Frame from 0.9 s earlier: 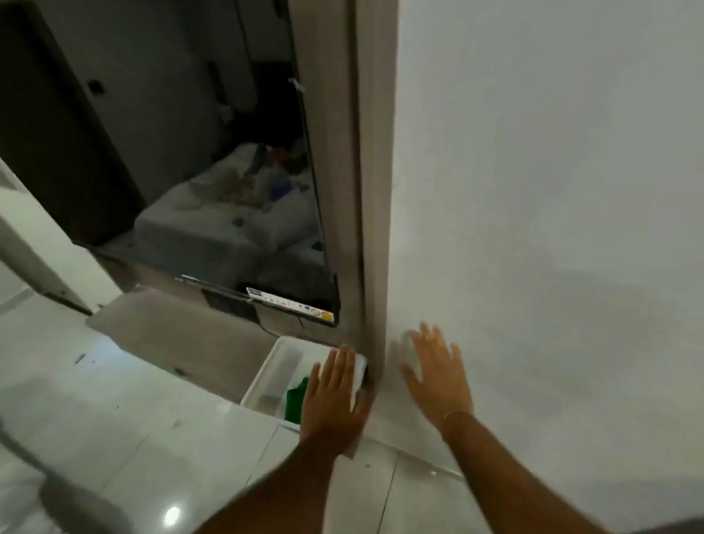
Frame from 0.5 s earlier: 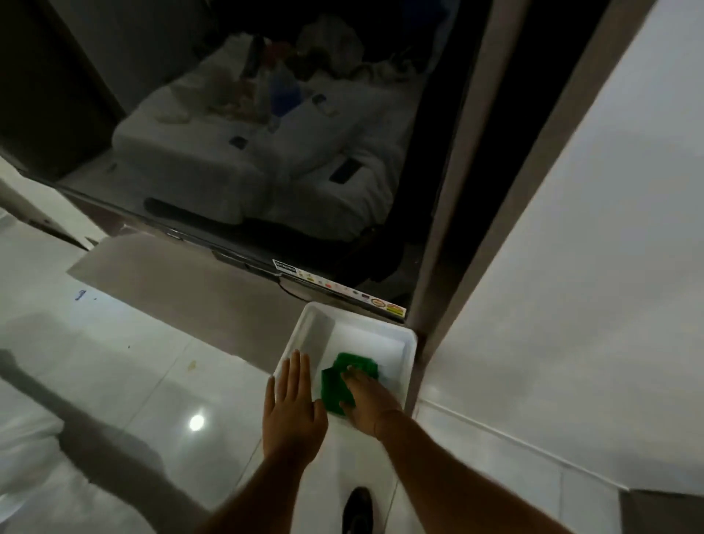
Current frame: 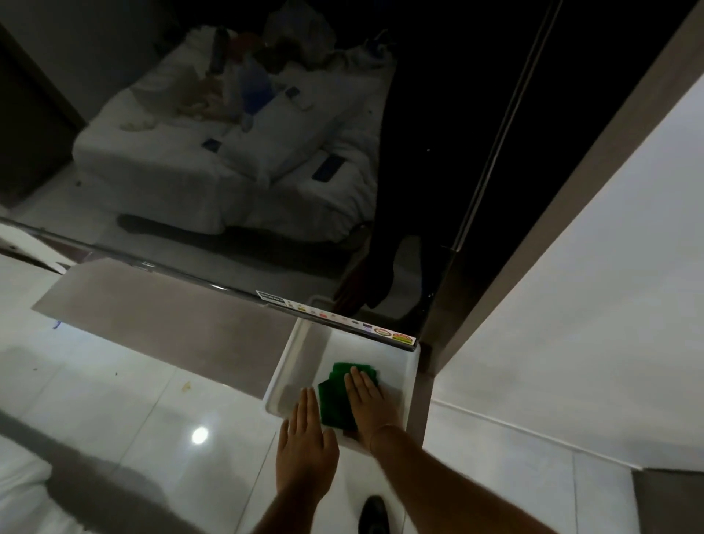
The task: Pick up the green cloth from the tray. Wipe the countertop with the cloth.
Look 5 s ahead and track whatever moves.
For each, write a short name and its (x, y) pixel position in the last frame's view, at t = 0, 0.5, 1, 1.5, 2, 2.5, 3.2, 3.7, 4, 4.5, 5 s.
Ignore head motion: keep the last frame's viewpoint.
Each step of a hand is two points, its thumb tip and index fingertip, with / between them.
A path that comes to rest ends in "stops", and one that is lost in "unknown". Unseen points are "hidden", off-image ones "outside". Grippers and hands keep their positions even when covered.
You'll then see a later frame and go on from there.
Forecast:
green cloth: (345, 395) (384, 395) outside hidden hidden hidden outside hidden hidden hidden outside
left hand: (325, 418)/(307, 386) (366, 440)/(351, 415) outside outside outside outside outside outside outside outside outside
right hand: (348, 430)/(349, 372) (389, 408)/(394, 386) outside unknown

